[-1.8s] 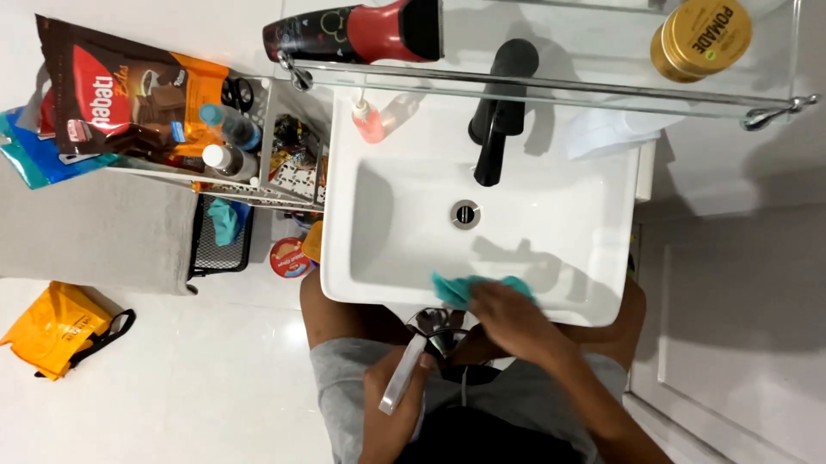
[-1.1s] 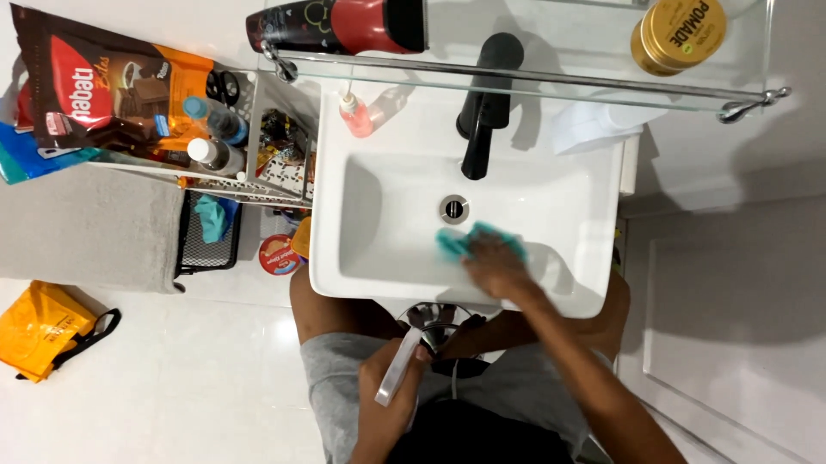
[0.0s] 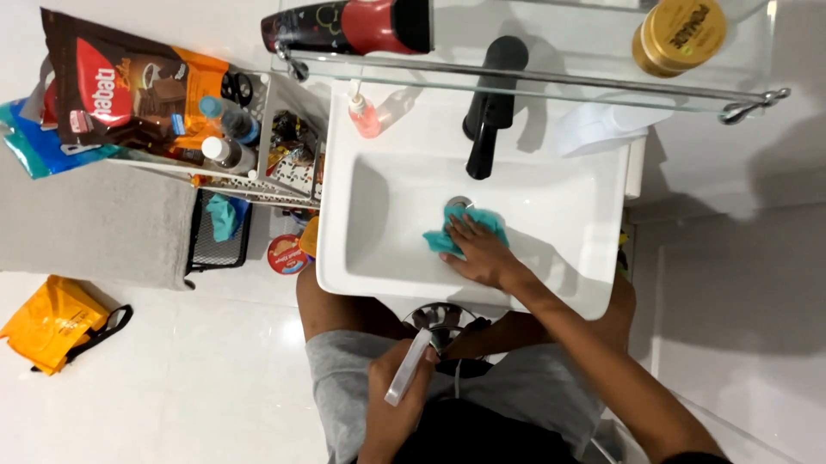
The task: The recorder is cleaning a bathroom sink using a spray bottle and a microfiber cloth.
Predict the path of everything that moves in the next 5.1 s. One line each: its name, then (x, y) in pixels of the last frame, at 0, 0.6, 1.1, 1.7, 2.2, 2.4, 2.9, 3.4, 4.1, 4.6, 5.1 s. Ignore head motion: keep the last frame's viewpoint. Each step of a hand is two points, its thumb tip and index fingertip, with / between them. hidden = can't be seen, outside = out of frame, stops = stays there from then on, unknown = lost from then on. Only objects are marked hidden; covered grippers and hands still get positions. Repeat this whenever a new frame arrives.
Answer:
teal microfiber cloth: (466, 231) (470, 231) (495, 255) (428, 214) (535, 271) (506, 237) (517, 272) (495, 252) (417, 262) (458, 272) (417, 254)
spray bottle of purple cleaner: (412, 374) (409, 372) (419, 376) (412, 386) (408, 377) (409, 375) (394, 375) stops
left hand: (429, 350)/(429, 363) (431, 349)/(429, 363) (438, 353)/(434, 368) (431, 362)/(432, 371) (426, 353)/(429, 363) (428, 352)/(431, 361) (413, 352)/(417, 359) (416, 350)/(419, 358) (413, 352)/(413, 370) (415, 351)/(414, 369) (417, 353)/(419, 365)
right hand: (445, 256)/(452, 221) (468, 256)/(467, 226) (471, 268)/(475, 250) (399, 237)/(413, 202) (511, 285)/(517, 269) (486, 254)/(488, 227) (502, 280)/(499, 266) (463, 267)/(467, 248) (382, 280)/(377, 259) (424, 289)/(423, 266) (408, 273)/(405, 260)

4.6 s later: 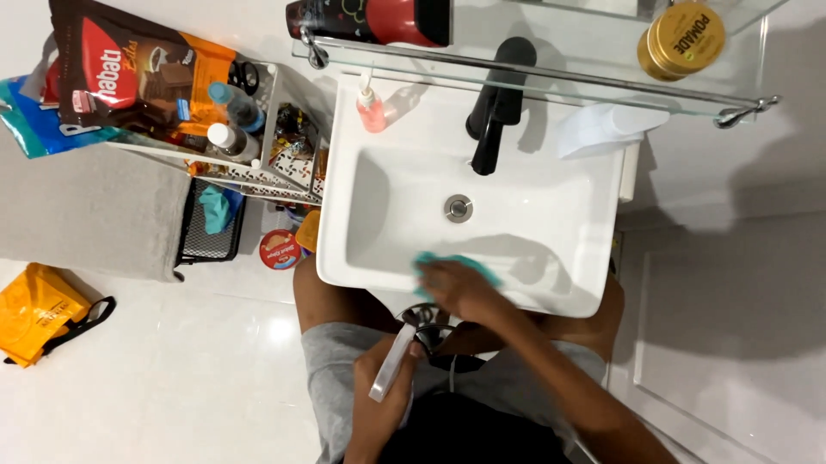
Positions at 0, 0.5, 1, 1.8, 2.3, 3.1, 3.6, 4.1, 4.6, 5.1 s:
teal microfiber cloth: (456, 269) (415, 250) (563, 275) (578, 255) (574, 273) (432, 253) (470, 261) (501, 270) (409, 248) (434, 256)
spray bottle of purple cleaner: (396, 370) (400, 370) (400, 370) (442, 373) (444, 368) (422, 369) (405, 362) (407, 360) (406, 360) (400, 360)
left hand: (415, 344)/(414, 362) (418, 346)/(419, 358) (419, 344)/(419, 357) (465, 347)/(462, 360) (466, 345)/(466, 357) (441, 345)/(438, 356) (426, 339)/(429, 348) (427, 339)/(430, 347) (428, 337)/(428, 349) (421, 334)/(418, 351)
right hand: (422, 285)/(422, 263) (405, 269)/(403, 256) (553, 291)/(557, 264) (570, 268)/(592, 234) (534, 298)/(567, 262) (402, 264)/(396, 253) (443, 271)/(433, 262) (473, 271)/(463, 272) (390, 264)/(385, 254) (416, 275)/(402, 262)

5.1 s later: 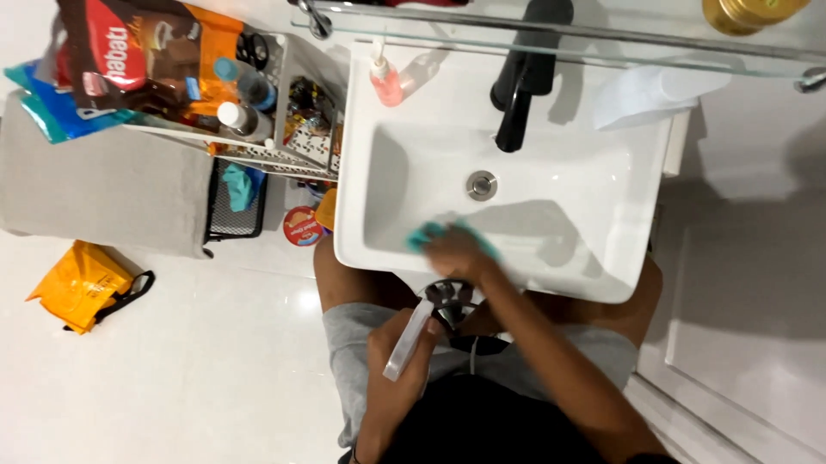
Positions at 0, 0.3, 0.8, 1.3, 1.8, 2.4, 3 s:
teal microfiber cloth: (450, 237) (392, 205) (434, 164) (416, 212) (501, 230) (423, 225) (389, 213)
right hand: (432, 257)/(417, 243) (395, 213)/(398, 207) (450, 170)/(448, 169) (432, 222)/(428, 212) (498, 238)/(508, 228) (433, 229)/(432, 227) (412, 222)/(407, 216)

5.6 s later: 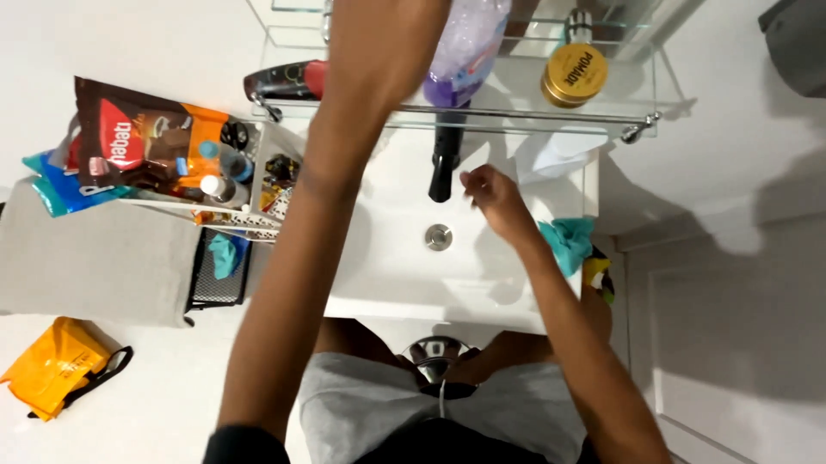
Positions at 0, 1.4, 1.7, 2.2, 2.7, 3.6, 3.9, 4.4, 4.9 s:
black faucet: (447, 146) (430, 148) (427, 150) (429, 150) (430, 150) (441, 147) stops
right hand: (464, 178)/(474, 169) (412, 154)/(435, 106) (405, 152)/(430, 128) (410, 129)/(431, 111) (406, 130)/(429, 107) (443, 242)/(441, 240) (440, 245)/(439, 250) (400, 239)/(386, 236) (411, 250)/(394, 247)

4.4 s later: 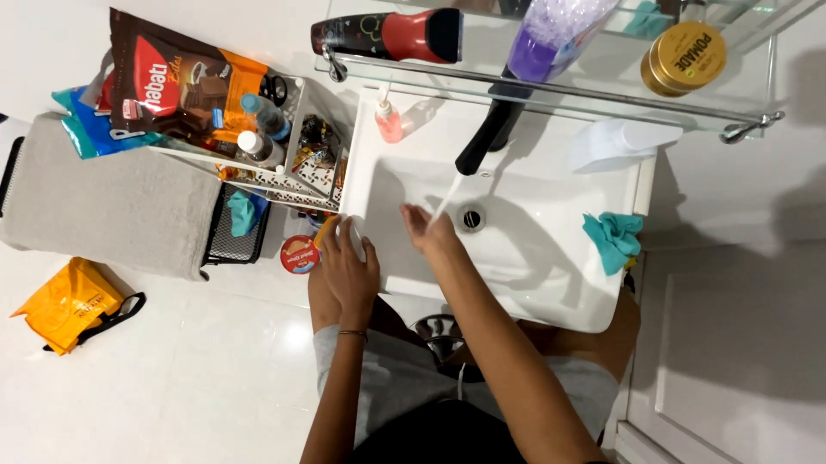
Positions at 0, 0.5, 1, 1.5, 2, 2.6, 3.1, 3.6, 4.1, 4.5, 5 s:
right hand: (425, 212)/(411, 207) (435, 224)/(419, 219) (439, 241)/(432, 240) (508, 194)/(506, 190) (549, 84)/(564, 60) (493, 107)/(518, 65) (463, 226)/(465, 227) (456, 231)/(468, 223) (517, 235)/(525, 208) (494, 235)/(491, 220) (466, 229)/(474, 217)

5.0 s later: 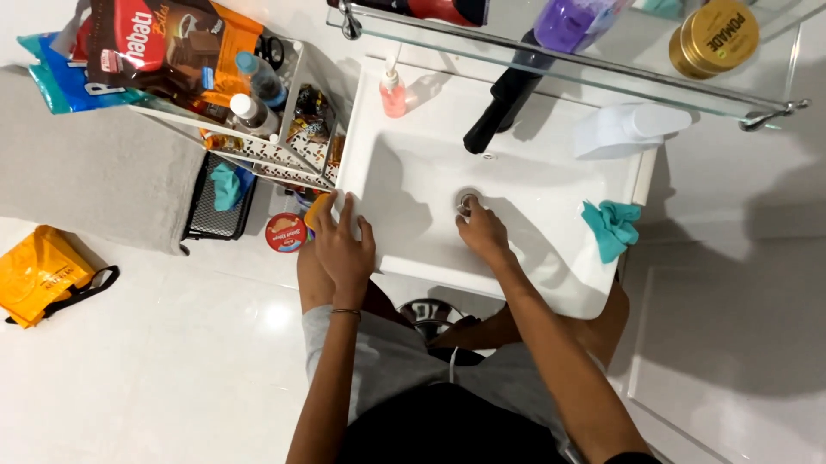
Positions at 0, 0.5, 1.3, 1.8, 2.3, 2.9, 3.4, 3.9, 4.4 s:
teal microfiber cloth: (610, 228) (610, 228) (610, 228) (548, 270) (559, 248) (383, 193) (406, 174) (403, 168) (531, 248)
left hand: (360, 219)/(349, 194) (359, 220)/(347, 195) (359, 220)/(349, 195) (359, 220)/(350, 196) (353, 215)/(345, 195) (338, 204)/(334, 193) (349, 203)/(336, 193) stops
right hand: (459, 214)/(467, 203) (451, 219)/(466, 208) (539, 221)/(541, 209) (528, 286)/(530, 272) (543, 270)/(543, 257) (380, 220)/(383, 194) (408, 190)/(409, 177) (403, 178)/(410, 168) (523, 233)/(527, 231)

